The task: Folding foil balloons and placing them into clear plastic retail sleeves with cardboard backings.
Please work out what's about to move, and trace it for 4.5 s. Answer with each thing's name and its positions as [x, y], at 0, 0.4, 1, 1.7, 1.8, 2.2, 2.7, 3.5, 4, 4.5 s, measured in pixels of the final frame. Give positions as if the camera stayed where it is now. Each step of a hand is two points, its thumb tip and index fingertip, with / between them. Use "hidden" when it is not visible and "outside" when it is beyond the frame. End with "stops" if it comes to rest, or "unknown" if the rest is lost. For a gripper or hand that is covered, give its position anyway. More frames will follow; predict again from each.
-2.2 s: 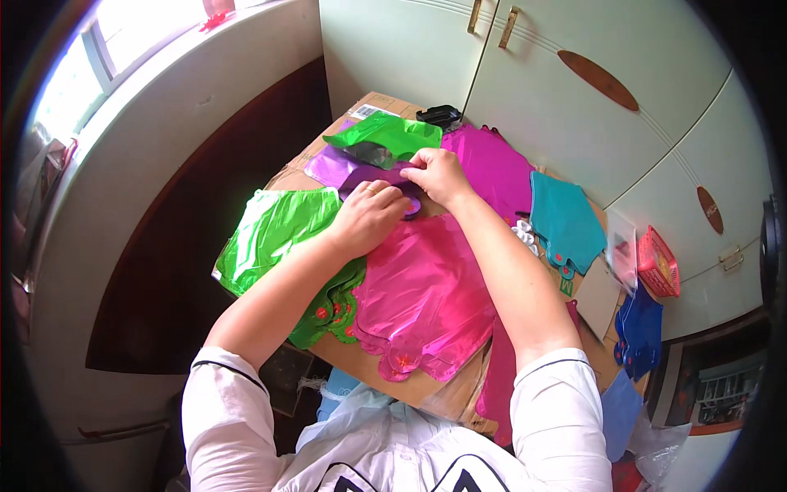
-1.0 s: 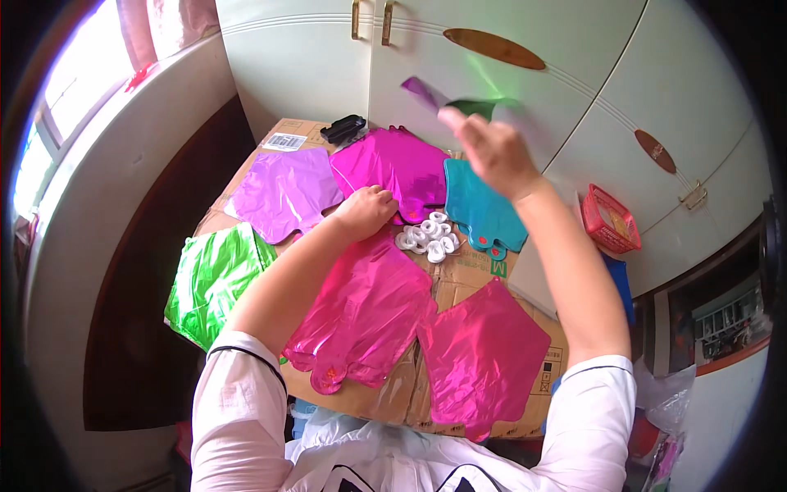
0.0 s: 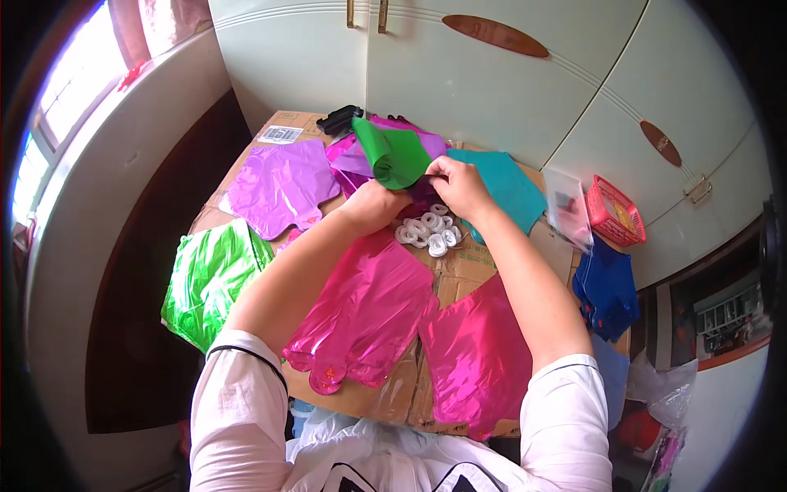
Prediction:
stack of assorted foil balloons: [391, 155] [384, 145] [386, 144] [526, 40] [541, 60] [480, 171] [480, 172] [485, 172] [565, 122] [508, 314]
magenta foil balloon: [369, 170] [396, 178] [401, 169] [530, 52] [557, 88] hidden hidden hidden hidden hidden
teal foil balloon: [504, 191] [504, 191] [504, 191] [504, 191] [504, 191] [504, 191] [514, 229] [516, 217] [578, 146] hidden
left hand: [396, 210]/[405, 202] [408, 200]/[401, 196] [404, 199]/[407, 187] [406, 206]/[401, 195] [415, 204]/[411, 194] [457, 233]/[476, 224] [481, 224]/[485, 219] [491, 219]/[481, 202] [493, 231]/[496, 221] [482, 207]/[485, 196]
right hand: [432, 178]/[430, 170] [430, 178]/[426, 176] [416, 177]/[420, 173] [592, 61]/[598, 71] [597, 91]/[602, 93] [506, 203]/[506, 192] [501, 212]/[502, 205] [497, 216]/[494, 204] [604, 153]/[608, 156] [524, 386]/[525, 377]

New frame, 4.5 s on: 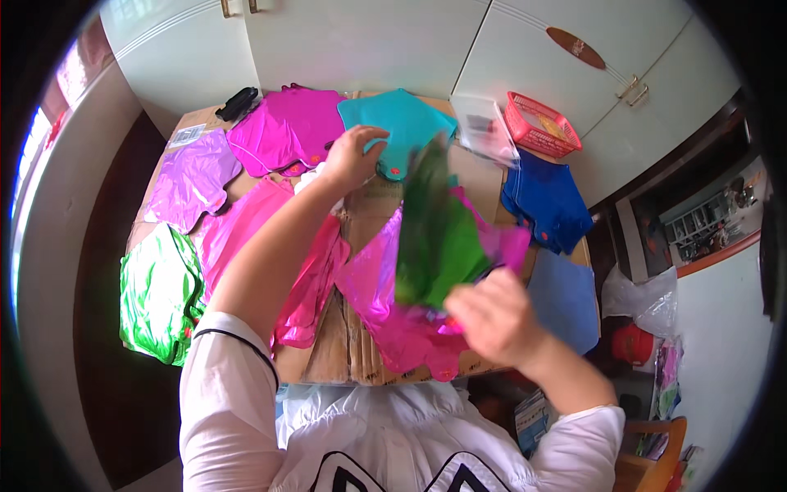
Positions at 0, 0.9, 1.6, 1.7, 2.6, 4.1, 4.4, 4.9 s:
stack of assorted foil balloons: [440, 246] [421, 283] [418, 316] stops
dark blue foil balloon: [548, 199] [548, 199] [548, 199] [548, 199] [545, 192] [558, 191] [547, 197] [669, 209]
left hand: [383, 145]/[386, 134] [371, 280]/[383, 221] [362, 278]/[374, 227] [393, 266]/[402, 227] [478, 223]/[484, 210] [540, 224]/[543, 216] [527, 228]/[527, 220] [526, 230]/[531, 218]
right hand: [460, 314]/[456, 303] [441, 371]/[449, 354] [412, 236]/[416, 227] [362, 196]/[364, 188] [523, 209]/[537, 213] [554, 216]/[555, 222] [568, 206]/[572, 213] [687, 238]/[687, 232]

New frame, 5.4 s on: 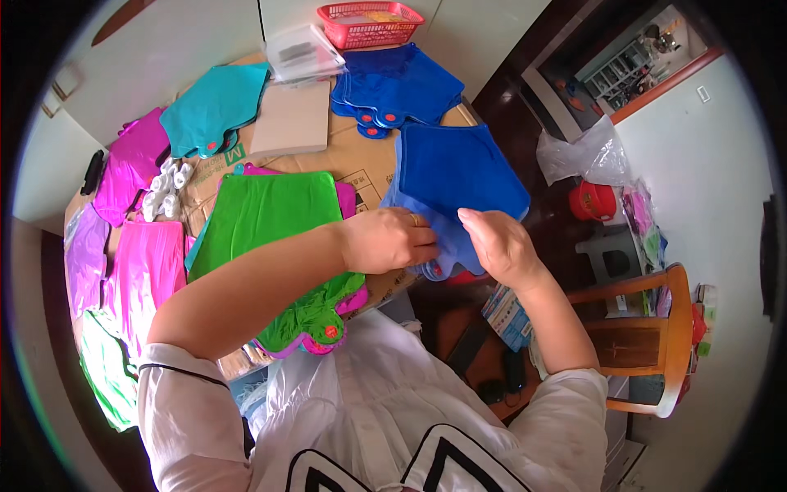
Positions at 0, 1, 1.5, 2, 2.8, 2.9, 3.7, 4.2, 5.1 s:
stack of assorted foil balloons: [273, 234] [273, 234] [273, 234] [273, 234] [273, 234] [273, 234] [273, 234] [273, 234] [284, 246]
dark blue foil balloon: [460, 175] [466, 184] [468, 180] [634, 81] [609, 27] [593, 20] [246, 279] [243, 277] [250, 276]
light blue foil balloon: [443, 240] [445, 245] [440, 219] [567, 121] [540, 95] [531, 97] [331, 221] [328, 213] [339, 223]
left hand: [410, 261]/[431, 249] [440, 243]/[441, 239] [419, 278]/[435, 254] [424, 278]/[433, 248] [429, 274]/[443, 237] [431, 274]/[445, 236] [306, 357]/[336, 343] [308, 349]/[341, 339] [297, 338]/[342, 324]
right hand: [471, 227]/[462, 212] [461, 245]/[463, 240] [460, 221]/[474, 229] [626, 84]/[632, 88] [601, 35]/[603, 40] [579, 31]/[581, 36] [338, 336]/[333, 327] [342, 322]/[338, 314] [339, 331]/[321, 322]

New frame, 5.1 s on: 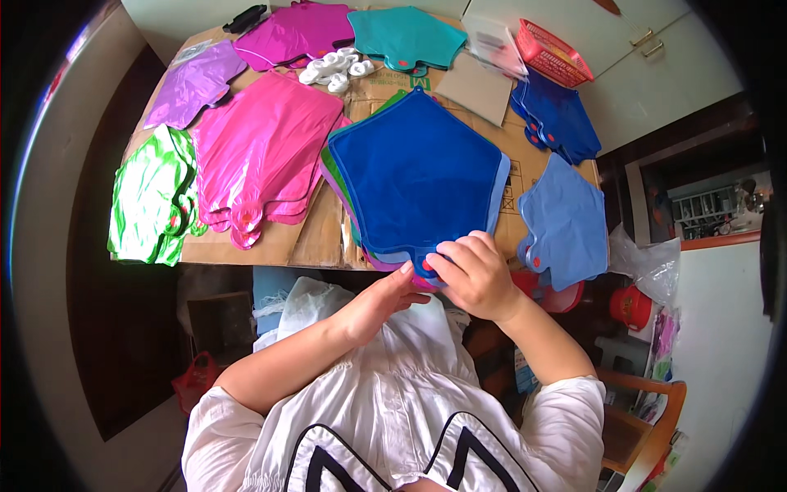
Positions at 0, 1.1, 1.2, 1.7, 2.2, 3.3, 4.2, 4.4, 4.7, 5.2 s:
stack of assorted foil balloons: [412, 182] [413, 218] [412, 221] [413, 221] [407, 221] [426, 221] stops
dark blue foil balloon: [412, 178] [403, 214] [404, 218] [410, 223] [409, 224] [425, 220] [420, 222] [419, 218] stops
light blue foil balloon: [498, 187] [493, 241] [498, 240] [501, 237] hidden hidden hidden hidden hidden hidden
left hand: [404, 260]/[438, 273] [421, 302]/[427, 308] [413, 306]/[421, 311] [423, 309]/[430, 314] [442, 308]/[446, 317] [422, 306]/[430, 317] [436, 299]/[441, 311] [434, 296]/[436, 310] [438, 297]/[439, 313] [426, 292]/[441, 305]
right hand: [440, 276]/[435, 258] [505, 240]/[522, 250] [515, 225]/[522, 257] [430, 143]/[447, 160] [399, 116]/[433, 114] [442, 143]/[433, 128] [433, 125]/[442, 128] [423, 118]/[424, 128] [442, 125]/[439, 130] [432, 133]/[423, 130]

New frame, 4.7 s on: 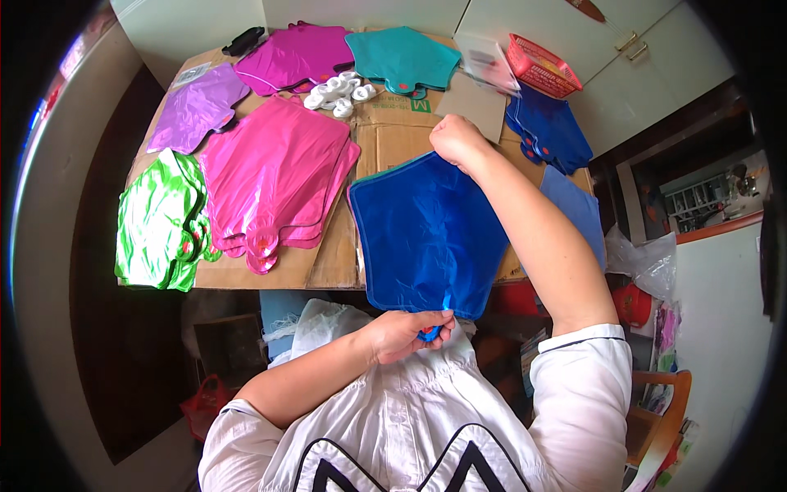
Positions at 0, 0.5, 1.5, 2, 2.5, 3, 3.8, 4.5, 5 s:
stack of assorted foil balloons: [428, 236] [427, 234] [431, 230] [430, 224] [426, 219] [428, 223] [435, 223] [431, 233] [437, 228]
dark blue foil balloon: [428, 236] [427, 234] [431, 230] [430, 224] [426, 219] [428, 223] [435, 223] [431, 233] [437, 228]
left hand: [449, 310]/[452, 325] [438, 306]/[452, 318] [447, 297]/[453, 316] [447, 296]/[455, 311] [447, 290]/[454, 314] [454, 292]/[455, 315] [452, 294]/[457, 307] [443, 302]/[453, 299] [448, 301]/[457, 300]
right hand: [443, 144]/[440, 150] [434, 153]/[425, 151] [442, 144]/[427, 145] [427, 135]/[426, 136] [431, 139]/[428, 134] [431, 132]/[437, 143] [447, 145]/[437, 137] [446, 151]/[435, 147] [445, 148]/[436, 147]

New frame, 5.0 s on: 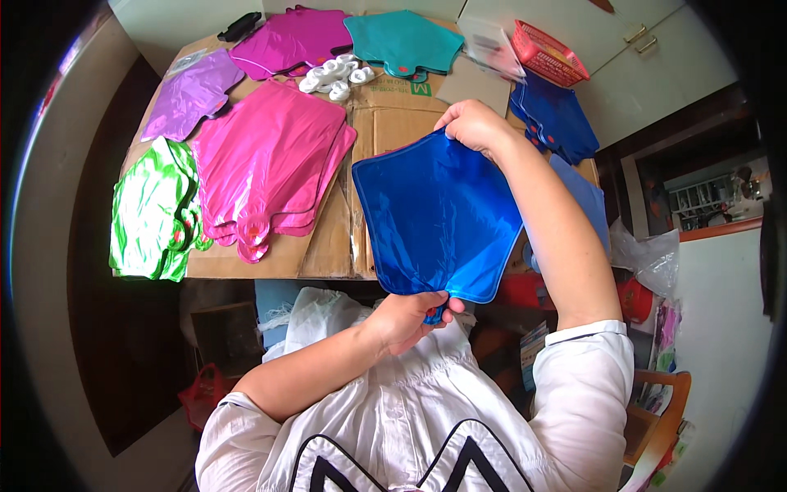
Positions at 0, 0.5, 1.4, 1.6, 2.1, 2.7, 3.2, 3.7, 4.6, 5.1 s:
dark blue foil balloon: [437, 215] [432, 225] [433, 212] [433, 211] [439, 218] [439, 222] [462, 231] [461, 230] [461, 232] [460, 221]
left hand: [446, 292]/[456, 291] [452, 297]/[460, 302] [447, 282]/[452, 294] [445, 282]/[450, 294] [448, 288]/[452, 296] [444, 277]/[445, 293] [442, 279]/[443, 292] [418, 322]/[418, 319] [403, 249]/[420, 186] [399, 271]/[422, 182]
right hand: [446, 133]/[436, 132] [433, 126]/[437, 127] [452, 134]/[436, 126] [444, 134]/[429, 124] [385, 171]/[345, 165] [399, 162]/[396, 165] [440, 188]/[435, 184] [437, 189]/[433, 184] [456, 194]/[445, 181] [491, 201]/[511, 170]

